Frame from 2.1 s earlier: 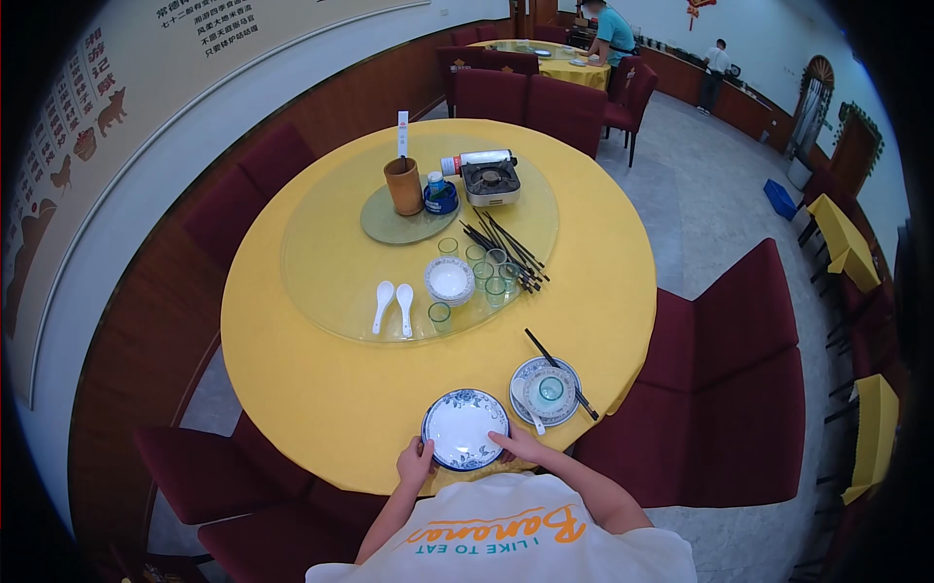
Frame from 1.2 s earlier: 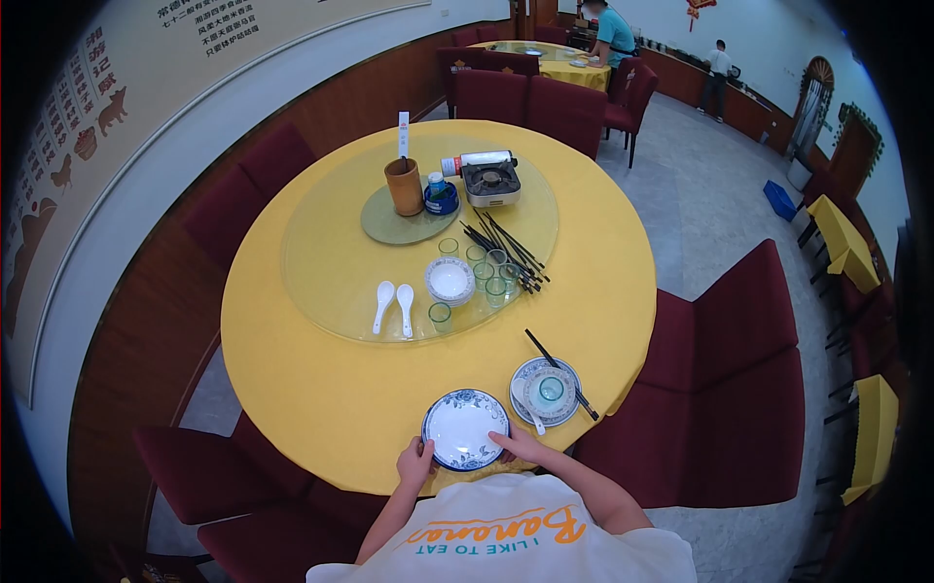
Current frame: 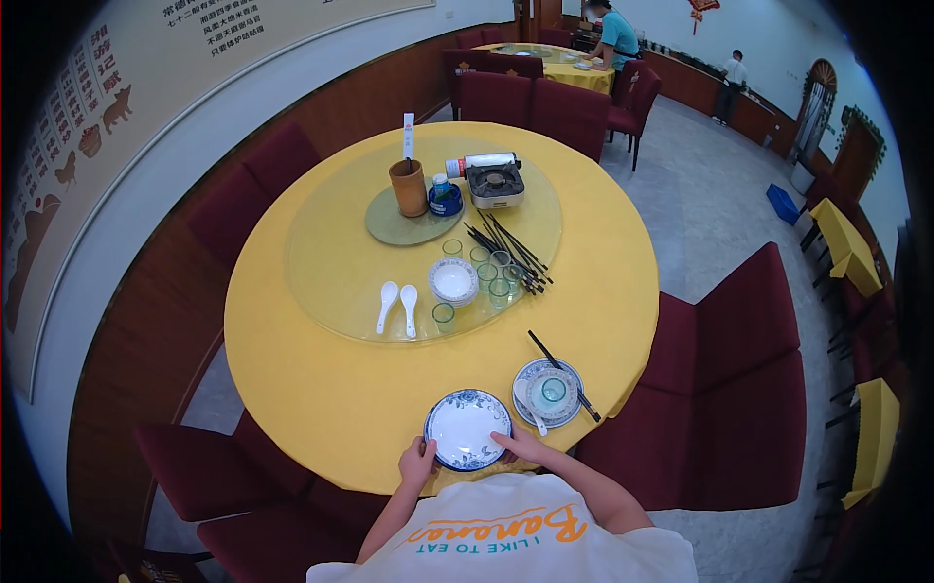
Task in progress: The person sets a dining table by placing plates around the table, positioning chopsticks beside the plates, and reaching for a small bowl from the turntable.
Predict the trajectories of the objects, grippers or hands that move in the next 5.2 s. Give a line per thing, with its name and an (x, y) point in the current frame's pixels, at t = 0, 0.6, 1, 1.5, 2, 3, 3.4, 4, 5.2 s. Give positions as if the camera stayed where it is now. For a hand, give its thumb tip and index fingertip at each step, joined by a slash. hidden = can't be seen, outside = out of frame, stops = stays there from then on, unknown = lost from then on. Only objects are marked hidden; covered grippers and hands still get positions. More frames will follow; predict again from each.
blue floral white plate: (468, 429) (468, 429) (468, 429) (469, 428) (466, 429) (382, 415) (374, 428) (382, 423) (381, 423)
left hand: (433, 440)/(432, 445) (433, 440)/(431, 445) (433, 440)/(431, 446) (438, 438)/(423, 451) (437, 436)/(427, 451) (361, 437)/(367, 433) (360, 450)/(365, 448) (371, 446)/(384, 452) (372, 446)/(386, 452)

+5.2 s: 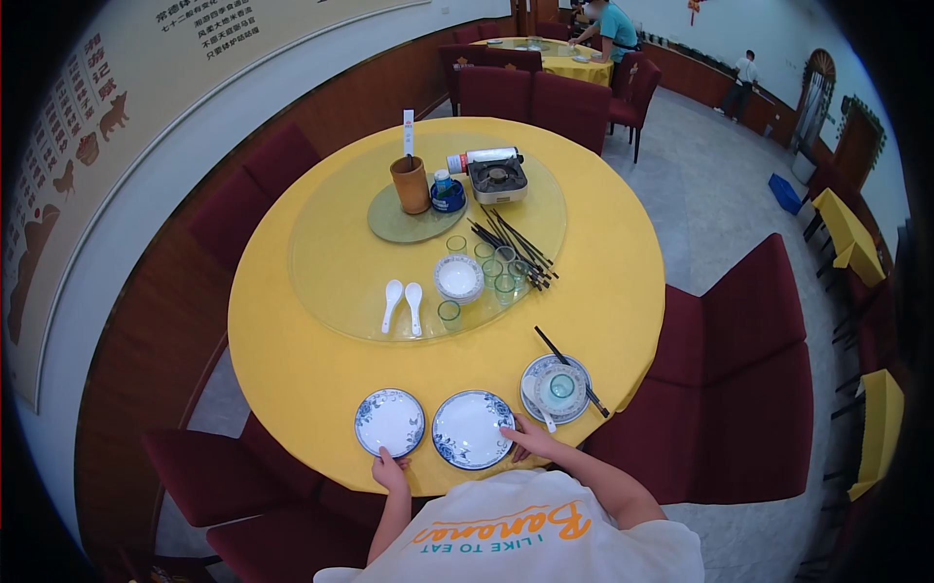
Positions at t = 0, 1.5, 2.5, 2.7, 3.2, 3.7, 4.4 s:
blue floral white plate: (473, 429) (473, 429) (474, 428) (475, 428) (496, 422) (588, 362) (612, 363)
right hand: (502, 429)/(509, 420) (499, 426)/(507, 421) (499, 425)/(506, 421) (502, 426)/(513, 421) (518, 414)/(522, 400) (611, 374)/(611, 368) (630, 375)/(627, 373)

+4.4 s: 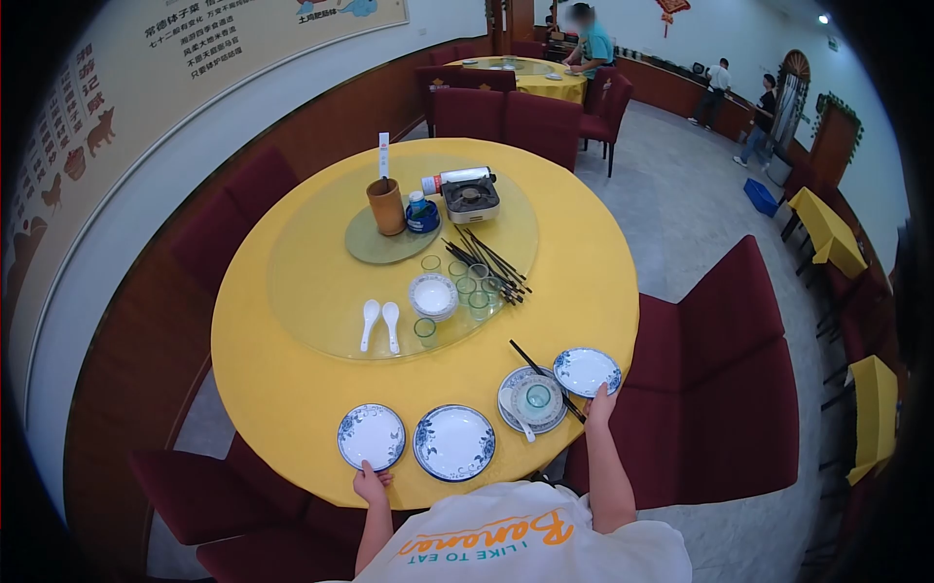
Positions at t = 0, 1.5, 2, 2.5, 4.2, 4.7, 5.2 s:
blue floral white plate: (587, 372) (580, 348) stops
right hand: (605, 382)/(603, 380) (563, 383)/(586, 369) (477, 437)/(487, 413) (479, 443)/(491, 431) (479, 441)/(492, 440) stops

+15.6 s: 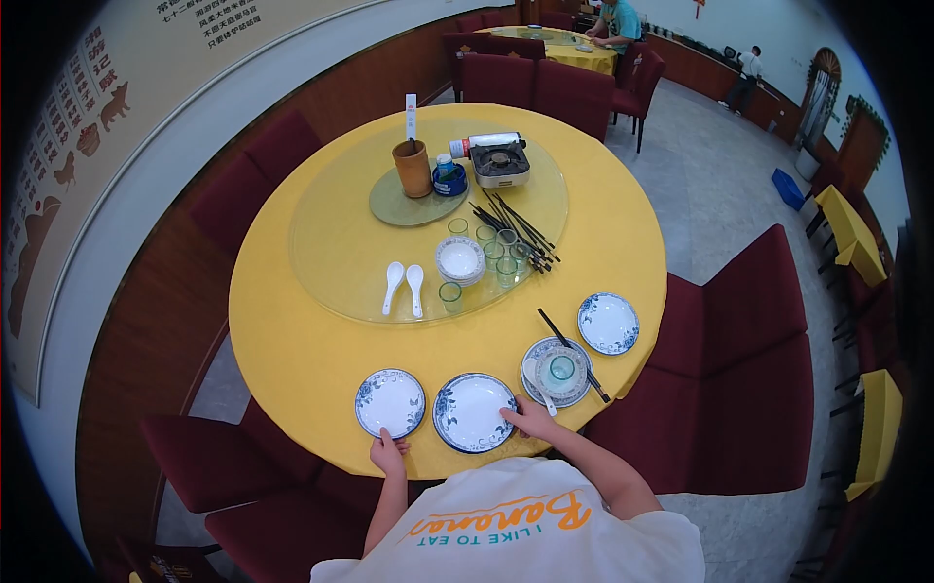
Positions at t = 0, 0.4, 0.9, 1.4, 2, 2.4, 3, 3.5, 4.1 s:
right hand: (501, 412)/(513, 413) (501, 411)/(513, 412) (501, 412)/(513, 412) (501, 412)/(513, 412) (501, 412)/(512, 411) (501, 412)/(513, 412) (501, 412)/(513, 411) (500, 412)/(514, 409) (528, 317)/(536, 309)

